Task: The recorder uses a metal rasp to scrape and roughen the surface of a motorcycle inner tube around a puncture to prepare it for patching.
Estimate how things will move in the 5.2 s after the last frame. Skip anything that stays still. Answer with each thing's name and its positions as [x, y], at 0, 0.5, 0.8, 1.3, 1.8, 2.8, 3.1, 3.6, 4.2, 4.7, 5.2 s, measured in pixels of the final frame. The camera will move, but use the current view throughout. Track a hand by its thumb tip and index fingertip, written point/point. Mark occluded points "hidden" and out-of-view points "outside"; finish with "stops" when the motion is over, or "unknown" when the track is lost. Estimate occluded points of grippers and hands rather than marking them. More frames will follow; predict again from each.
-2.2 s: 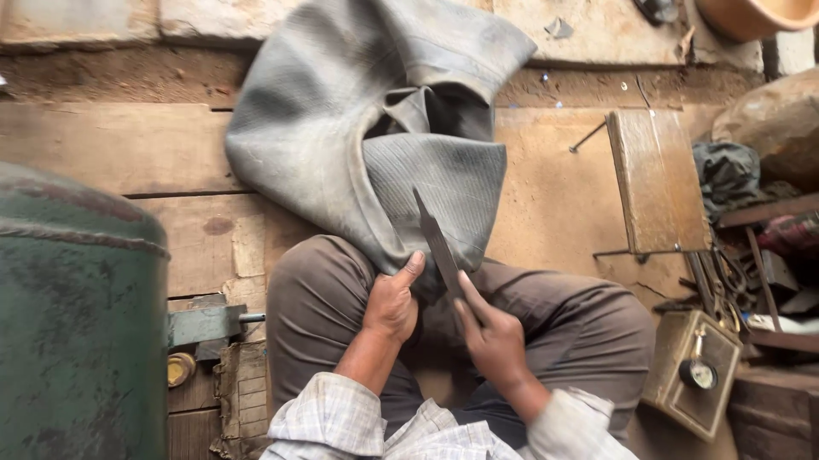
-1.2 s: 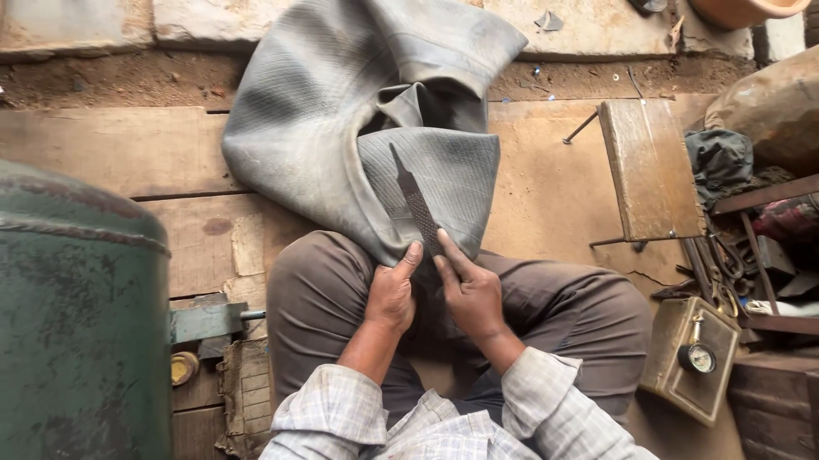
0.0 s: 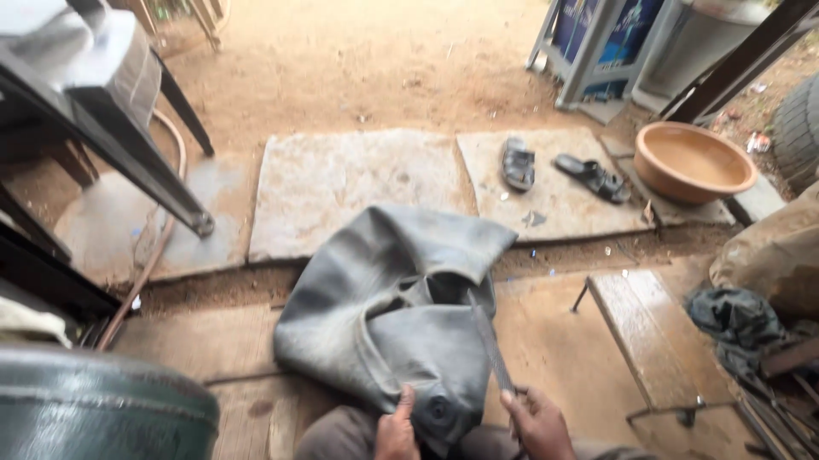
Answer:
metal rasp: [494, 355] [472, 386] [478, 386] [486, 400] [487, 401] [486, 405] [487, 405] [488, 400] [648, 368] [481, 401] [547, 382]
left hand: [406, 391]/[418, 419] [409, 375]/[420, 379] [417, 369]/[436, 372] [420, 374]/[433, 379] [422, 374]/[432, 379] [425, 375]/[434, 381] [425, 374]/[430, 380] [427, 374]/[435, 376] [424, 372]/[431, 374] [418, 374]/[433, 376] [427, 376]/[434, 378]
right hand: [505, 398]/[506, 393] [479, 411]/[482, 414] [481, 404]/[482, 408] [487, 412]/[486, 406] [486, 415]/[490, 405] [484, 419]/[492, 410] [483, 418]/[490, 412] [486, 413]/[488, 405] [585, 392]/[549, 390] [489, 428]/[488, 438] [516, 409]/[503, 411]

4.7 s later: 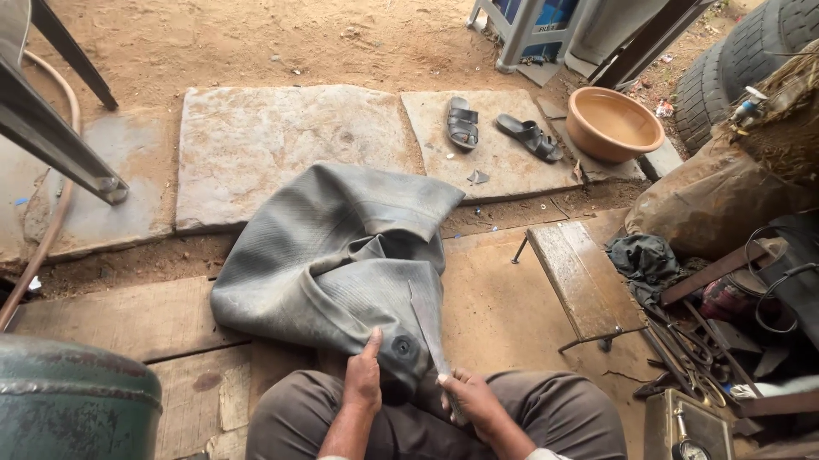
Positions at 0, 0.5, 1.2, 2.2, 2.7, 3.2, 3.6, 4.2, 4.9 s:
metal rasp: [435, 351] [498, 327] [466, 286] [442, 352] [401, 323] [408, 355] [424, 374] stops
grey rubber inner tube: [338, 266] [340, 266] [336, 267] [337, 254] [333, 252] stops
right hand: [444, 375]/[442, 384] [470, 353]/[458, 357] [462, 335]/[456, 307] [455, 384]/[455, 370] [411, 349]/[413, 319] [424, 392]/[423, 357] [444, 415]/[443, 378] [445, 411]/[445, 376] [445, 421]/[445, 385]

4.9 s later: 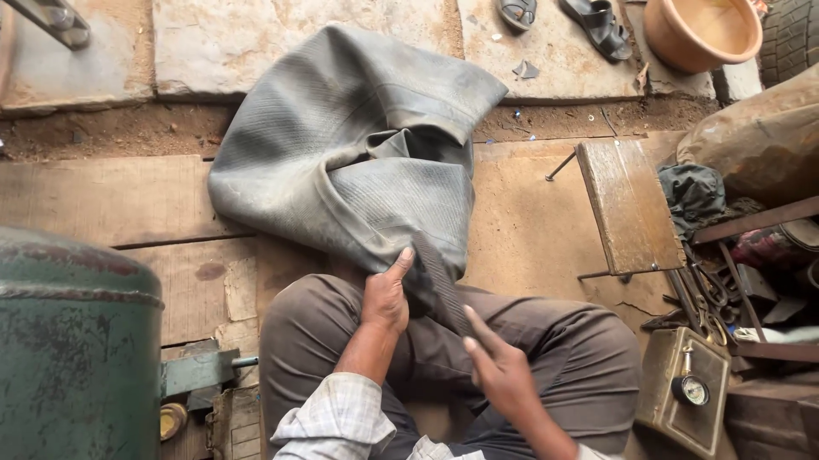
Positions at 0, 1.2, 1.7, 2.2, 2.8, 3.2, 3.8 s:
metal rasp: [447, 296] [446, 295] [454, 280] [438, 246] [440, 239] [441, 255] [460, 240]
grey rubber inner tube: [351, 153] [348, 156] [350, 159] [351, 159] [364, 158] [361, 154] [367, 157]
right hand: [467, 344]/[468, 309] [461, 343]/[463, 308] [470, 321]/[472, 287] [452, 283]/[454, 249] [454, 269]/[457, 237] [458, 293]/[459, 262] [474, 273]/[475, 250]

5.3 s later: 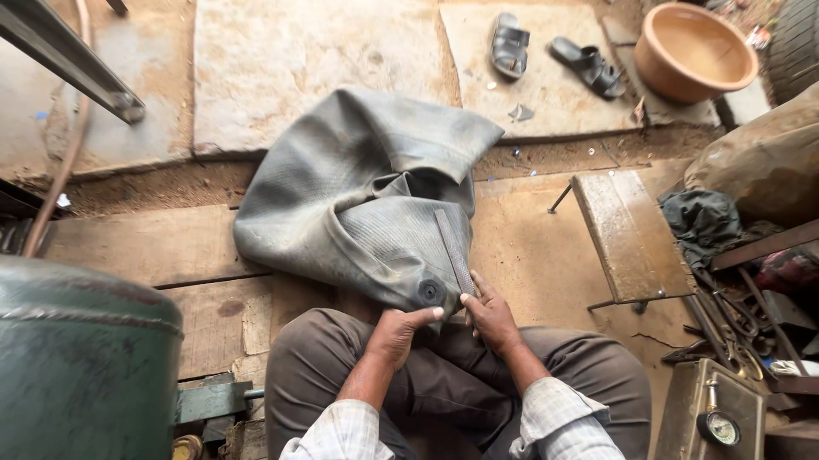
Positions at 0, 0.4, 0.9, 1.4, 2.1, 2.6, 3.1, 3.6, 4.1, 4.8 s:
metal rasp: [459, 268] [476, 280] [462, 312] [426, 257] [447, 269] [477, 297] [466, 304] [463, 302] [462, 297] [531, 233]
grey rubber inner tube: [365, 198] [361, 194] [352, 183] [345, 185] [343, 182] [383, 184] [375, 183] [370, 177] [366, 176] [363, 180]
left hand: [439, 312]/[438, 304] [428, 308]/[431, 308] [424, 300]/[424, 300] [421, 299]/[424, 297] [420, 299]/[424, 297] [444, 336]/[428, 317] [419, 314]/[423, 252] [431, 305]/[436, 259] [420, 274]/[425, 259] [428, 275]/[424, 264]
right hand: [463, 297]/[473, 272] [476, 312]/[483, 297] [475, 352]/[479, 310] [434, 288]/[436, 254] [450, 300]/[459, 267] [476, 317]/[471, 307] [460, 318]/[459, 306] [455, 315]/[456, 304] [458, 319]/[459, 301] [518, 271]/[514, 239]

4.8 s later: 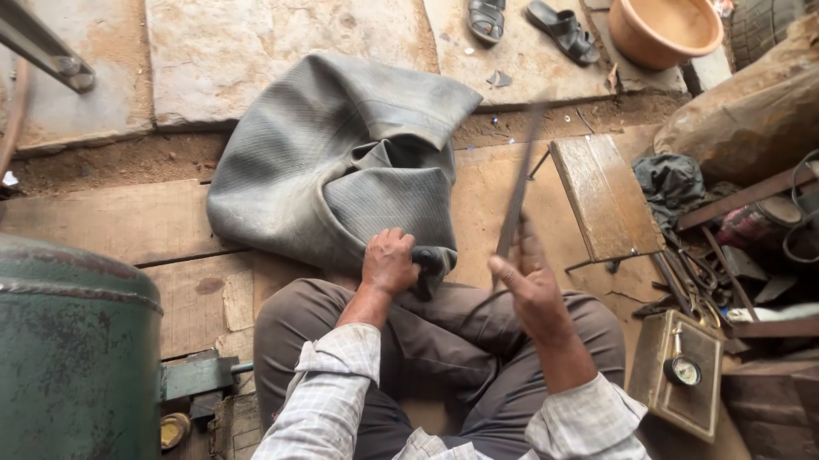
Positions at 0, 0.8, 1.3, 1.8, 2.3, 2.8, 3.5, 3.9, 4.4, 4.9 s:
metal rasp: [514, 211] [440, 244] [438, 277] [430, 254] [428, 241] [411, 210] [429, 245] [428, 237] [444, 265] [451, 275]
grey rubber inner tube: [342, 169] [335, 167] [323, 168] [325, 163] [331, 163] [334, 165] [343, 166] [344, 172] [340, 169] [339, 166]
left hand: [414, 262]/[409, 251] [406, 253]/[406, 249] [401, 251]/[405, 251] [403, 251]/[406, 250] [405, 251]/[407, 253] [405, 251]/[406, 252] [410, 258]/[413, 253] stops
right hand: [505, 249]/[498, 218] [444, 267]/[446, 240] [449, 316]/[451, 281] [441, 300]/[443, 266] [439, 275]/[440, 242] [434, 259]/[431, 226] [445, 288]/[446, 255] [439, 269]/[441, 242] [455, 298]/[457, 268] [468, 313]/[469, 284]

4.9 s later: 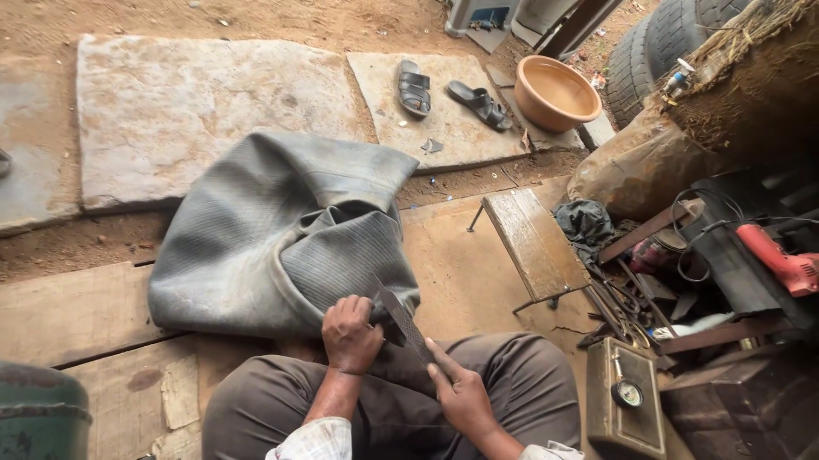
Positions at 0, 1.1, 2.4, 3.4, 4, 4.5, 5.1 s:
metal rasp: [409, 332] [405, 322] [411, 330] [378, 285] [374, 276] [373, 265] [377, 272]
grey rubber inner tube: [288, 235] [296, 234] [295, 238] [306, 229] [300, 226] stops
right hand: [430, 370]/[428, 339] [428, 360]/[425, 329] [434, 366]/[432, 334] [403, 323]/[398, 293] [401, 324]/[397, 291] stops

